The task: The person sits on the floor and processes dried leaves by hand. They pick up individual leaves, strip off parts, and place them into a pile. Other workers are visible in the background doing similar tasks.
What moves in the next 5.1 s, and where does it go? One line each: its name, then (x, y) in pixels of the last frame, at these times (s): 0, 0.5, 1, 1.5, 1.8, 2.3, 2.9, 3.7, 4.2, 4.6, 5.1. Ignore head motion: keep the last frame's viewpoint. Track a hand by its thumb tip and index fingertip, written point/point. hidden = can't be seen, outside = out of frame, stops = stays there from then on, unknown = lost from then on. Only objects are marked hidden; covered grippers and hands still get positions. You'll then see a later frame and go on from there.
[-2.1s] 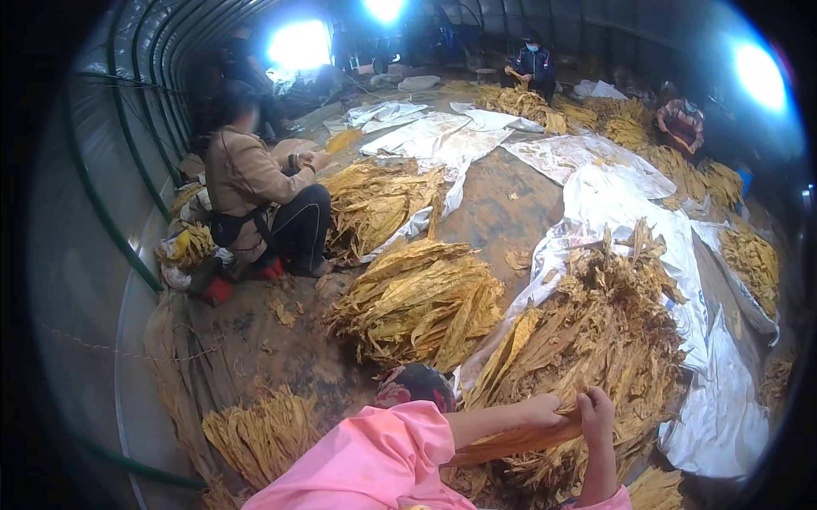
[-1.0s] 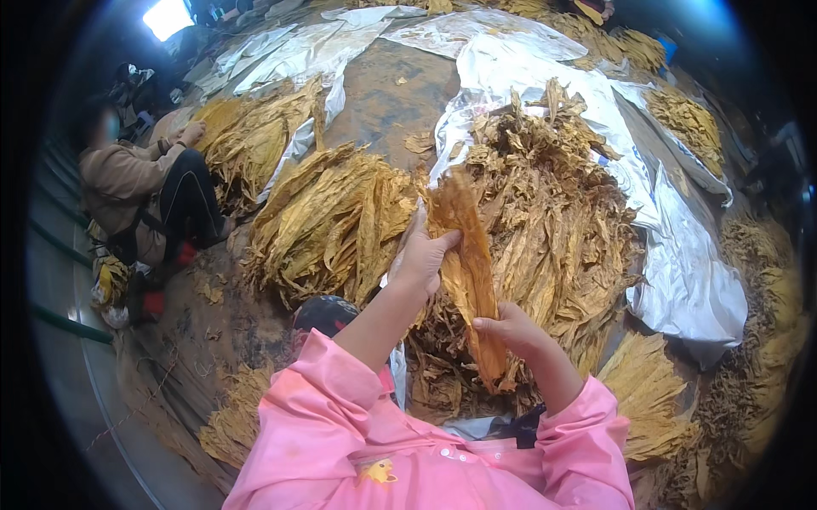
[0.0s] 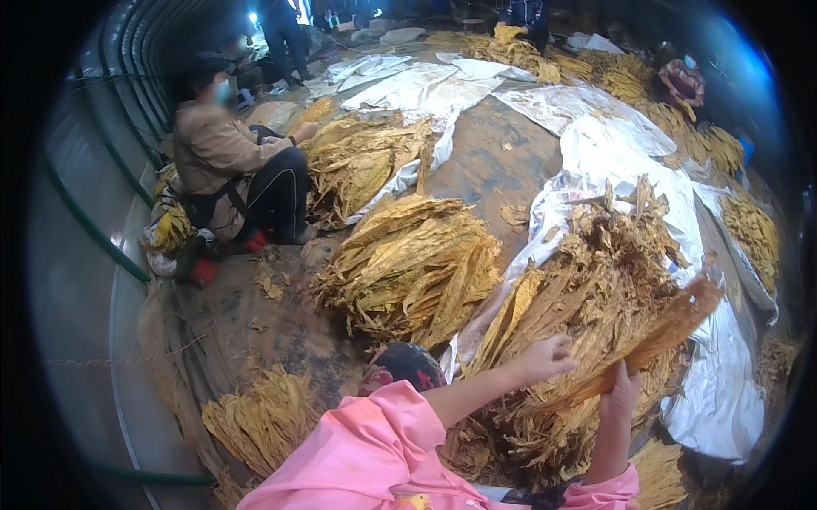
long golden-brown dried leaf: (645, 347) (624, 354) (615, 351) (611, 350) (615, 348) (605, 347) (574, 240) (398, 251) stops
wrinkled orange-yellow dried leaf: (516, 310) (516, 310) (516, 310) (516, 310) (516, 310) (516, 310) (516, 310) (516, 310) (516, 310) (506, 306) (553, 289)
broad yellow dried leaf: (499, 325) (499, 325) (499, 325) (499, 325) (499, 325) (499, 325) (499, 325) (499, 325) (499, 325) (499, 312) (543, 299)
left hand: (575, 363)/(568, 339) (572, 385)/(571, 368) (570, 390)/(568, 375) (569, 391)/(565, 377) (571, 391)/(564, 380) (564, 369)/(562, 372) (534, 283)/(535, 283) (399, 296)/(394, 287) (501, 325)/(486, 310) (493, 325)/(483, 321) (553, 319)/(545, 309)
right hand: (619, 359)/(621, 353) (612, 360)/(612, 360) (597, 363)/(599, 357) (594, 365)/(597, 356) (595, 366)/(599, 360) (587, 363)/(585, 360) (587, 364)/(582, 358) (570, 370)/(566, 365) (572, 373)/(568, 366) (576, 378)/(573, 372) (582, 373)/(586, 358)

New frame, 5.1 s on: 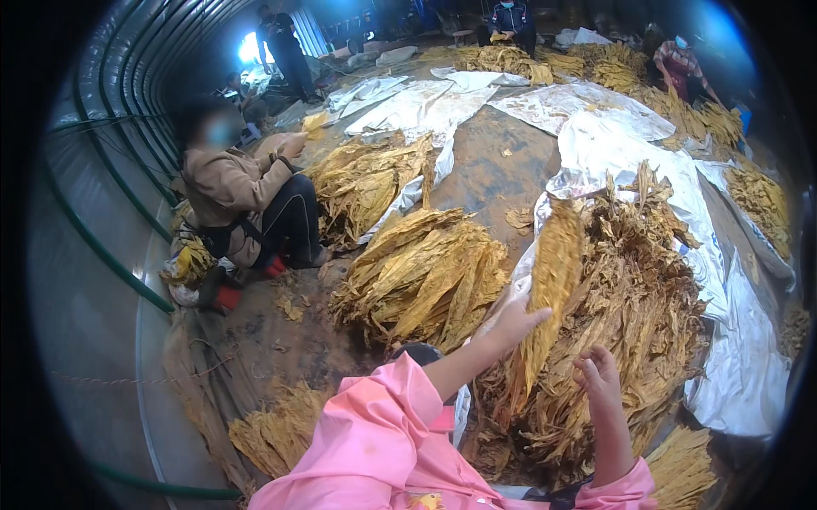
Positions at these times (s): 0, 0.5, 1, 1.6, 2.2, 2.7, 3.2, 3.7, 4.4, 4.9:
wrinkled orange-yellow dried leaf: (553, 283) (596, 328) (607, 339) (603, 346) (568, 362) (554, 402) (548, 404) (543, 406) (569, 350) (566, 336)
broad yellow dried leaf: (543, 293) (584, 334) (577, 341) (602, 345) stops
left hand: (554, 311)/(548, 303) (590, 355)/(580, 343) (575, 326)/(581, 339) (579, 315)/(584, 315) (585, 325)/(587, 316) (601, 380)/(597, 385) (596, 389)/(576, 389) (591, 398)/(577, 397) (570, 312)/(572, 314) (533, 270)/(542, 275)
right hand: (588, 362)/(593, 348) (588, 369)/(593, 361) (603, 361)/(610, 364) (599, 373)/(610, 358) (581, 375)/(583, 357) (606, 363)/(602, 368) (604, 364)/(602, 373) (597, 368)/(592, 375) (606, 362)/(600, 351) (572, 387)/(565, 378)

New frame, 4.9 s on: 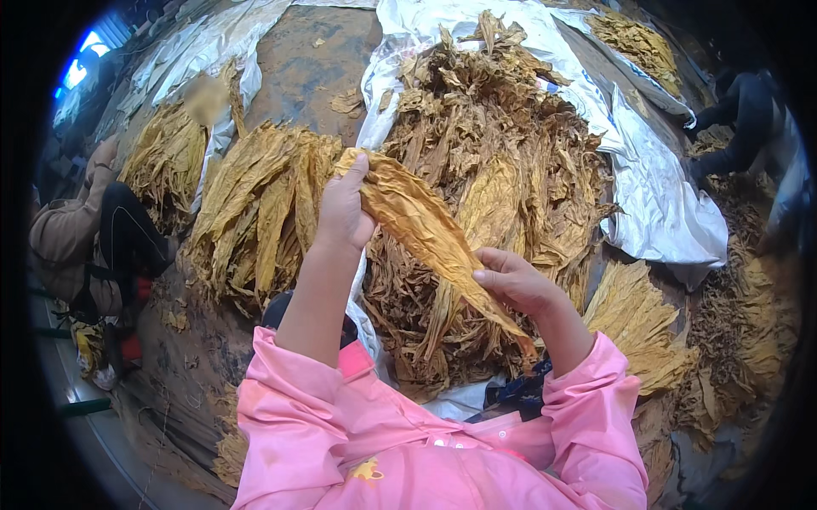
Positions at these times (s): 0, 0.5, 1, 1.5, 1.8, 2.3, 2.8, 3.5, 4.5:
wrinkled orange-yellow dried leaf: (428, 232) (569, 188) (703, 356) (662, 373) (667, 365) stops
broad yellow dried leaf: (485, 217) (485, 217) (485, 217) (485, 217) (485, 217) (480, 225) (490, 210) (437, 255) (466, 307)
left hand: (358, 154)/(373, 154) (346, 144)/(365, 140) (392, 167)/(396, 162) (417, 181)/(417, 175) (446, 208)/(434, 192) (473, 251)/(459, 232) (493, 241)/(478, 212) (450, 189)/(450, 171) (503, 274)/(494, 276)
right hand: (471, 279)/(458, 268) (558, 250)/(551, 244) (673, 370)/(675, 362) (613, 390)/(616, 394) (623, 366)/(624, 364) (538, 235)/(541, 225) (498, 225)/(495, 211) (455, 268)/(451, 243) (493, 242)/(496, 250)

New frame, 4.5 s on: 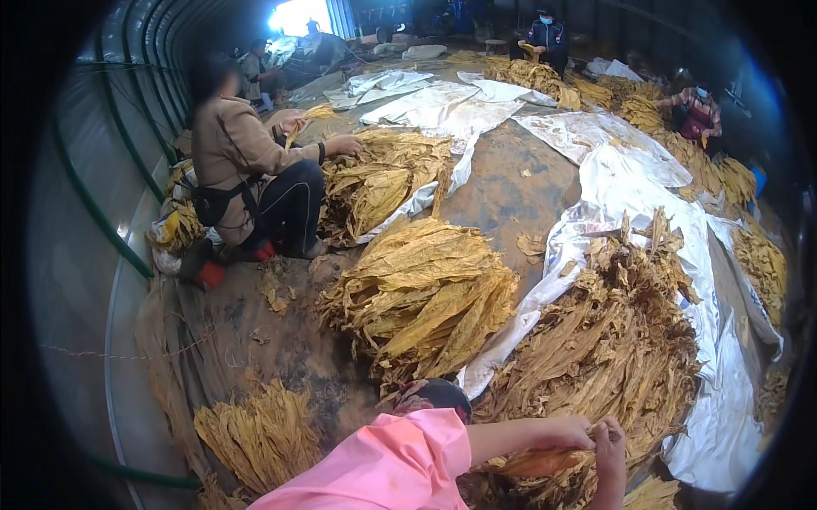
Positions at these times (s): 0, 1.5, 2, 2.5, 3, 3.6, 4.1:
broad yellow dried leaf: (549, 459) (556, 404) (614, 398) (617, 374) (602, 366) (583, 366) (585, 366)
left hand: (589, 447)/(580, 446) (584, 349)/(589, 354) (593, 357)/(581, 338) (611, 412)/(598, 385) (587, 383)/(587, 384) (585, 355)/(588, 346) (588, 367)/(590, 359)
right hand: (600, 422)/(597, 428) (550, 441)/(564, 412) (601, 415)/(612, 396) (583, 417)/(613, 392) (578, 422)/(602, 395) (570, 431)/(568, 419) (573, 425)/(566, 419)

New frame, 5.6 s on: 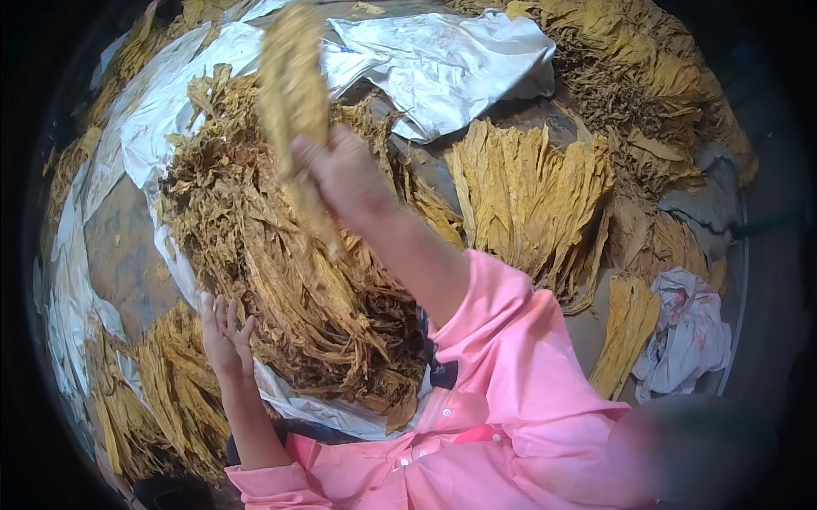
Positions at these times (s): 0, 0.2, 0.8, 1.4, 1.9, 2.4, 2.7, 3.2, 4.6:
broad yellow dried leaf: (296, 115) (471, 75) (534, 191) (532, 191) (619, 221) (592, 233) stops
left hand: (202, 309)/(209, 297) (208, 300)/(214, 290) (225, 299)/(229, 289) (231, 299)/(236, 286) (240, 312)/(241, 298) (259, 324)/(255, 311) (266, 325)/(265, 312) (254, 332)/(253, 318) (277, 319)/(276, 306)
right hand: (296, 145)/(292, 155) (476, 89)/(464, 97) (536, 227)/(540, 223) (528, 228)/(530, 221) (612, 257)/(610, 248) (578, 280)/(595, 276) (568, 282)/(579, 282) (569, 247)/(587, 241) (545, 217)/(560, 205)

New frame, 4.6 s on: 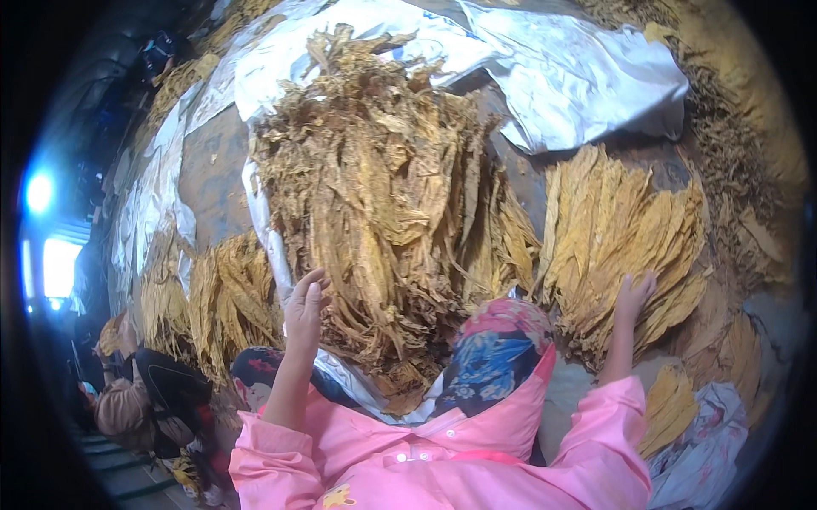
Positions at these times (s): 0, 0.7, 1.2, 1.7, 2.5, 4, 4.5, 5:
bunch of pale yellow dried leaves: (373, 242) (373, 242) (385, 240) (359, 221) (327, 245) (339, 247) (333, 248) (318, 251)
left hand: (314, 284)/(321, 270) (248, 259)/(260, 248) (222, 275)/(235, 261) (221, 281)/(236, 267) (343, 289)/(337, 265) (351, 299)/(328, 267) (338, 299)/(324, 270) (339, 302)/(323, 274)
right hand: (627, 274)/(648, 267) (369, 278)/(366, 254) (404, 274)/(409, 240) (357, 220)/(351, 188) (352, 280)/(359, 250) (356, 290)/(376, 268) (352, 293)/(355, 279) (339, 288)/(340, 271)

